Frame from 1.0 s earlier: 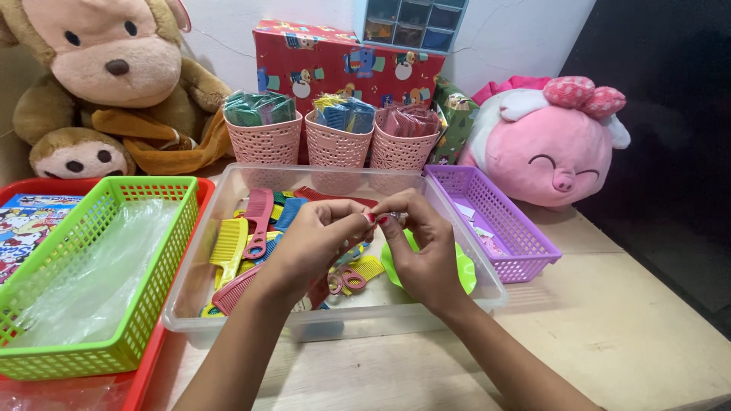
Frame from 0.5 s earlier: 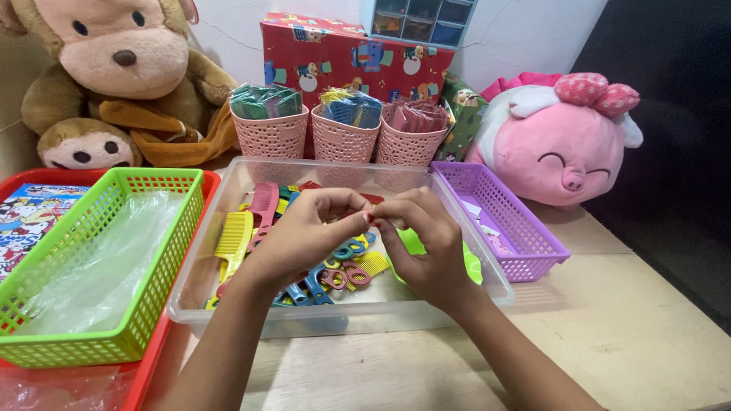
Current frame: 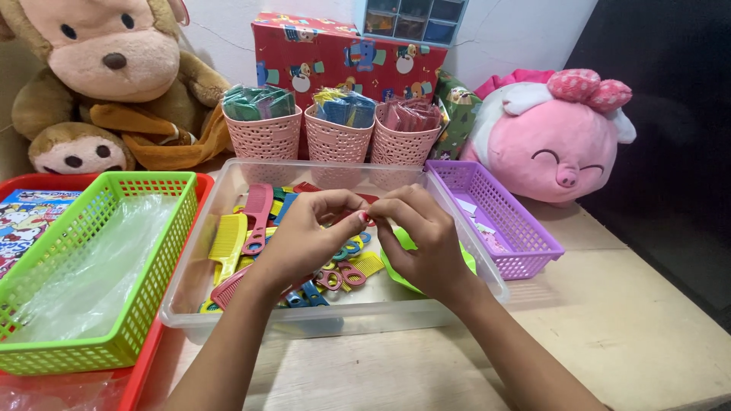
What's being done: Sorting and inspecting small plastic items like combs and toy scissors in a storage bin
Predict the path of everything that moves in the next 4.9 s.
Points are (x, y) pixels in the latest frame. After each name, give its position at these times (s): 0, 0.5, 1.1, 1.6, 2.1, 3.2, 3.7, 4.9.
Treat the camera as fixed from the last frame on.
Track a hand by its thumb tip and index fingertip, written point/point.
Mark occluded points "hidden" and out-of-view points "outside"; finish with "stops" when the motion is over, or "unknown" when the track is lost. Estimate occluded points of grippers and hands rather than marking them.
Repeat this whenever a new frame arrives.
red comb in a clear plastic sleeve with a white label: (298, 273) (287, 268) (262, 257) (267, 255) hidden hidden hidden (327, 278)
left hand: (370, 219)/(380, 219) (339, 245)/(343, 251) (361, 214)/(361, 214) (367, 222)/(367, 223) (364, 224)/(362, 231) (385, 209)/(386, 218) (388, 208)/(386, 213) (381, 215)/(388, 216)
right hand: (380, 215)/(367, 216) (353, 243)/(343, 254) (371, 217)/(372, 210) (375, 227)/(379, 220) (372, 222)/(381, 231) (394, 209)/(383, 208) (396, 204)/(386, 205) (390, 204)/(378, 216)

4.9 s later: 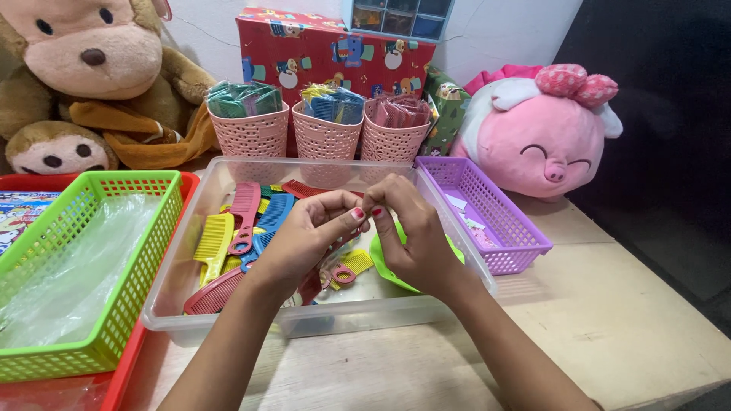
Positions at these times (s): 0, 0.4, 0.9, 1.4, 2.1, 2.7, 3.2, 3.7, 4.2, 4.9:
red comb in a clear plastic sleeve with a white label: (313, 279) (316, 269) (362, 215) (337, 178) (320, 183) (368, 167) (392, 179) (411, 167) (421, 169) (437, 161)
left hand: (368, 213)/(375, 214) (357, 219)/(376, 215) (364, 222)/(361, 230) (307, 183)/(258, 151) (308, 162)/(302, 143) (352, 196)/(361, 191) (367, 221)/(377, 211) (379, 240)/(381, 217) (388, 271)/(386, 239) (375, 229)/(348, 168)
right hand: (376, 202)/(364, 214) (361, 214)/(359, 211) (437, 158)/(435, 160) (428, 168)/(423, 169) (353, 228)/(356, 218) (366, 193)/(365, 212) (403, 173)/(394, 177) (424, 165)/(414, 164) (441, 161)/(432, 155) (450, 170)/(464, 146)

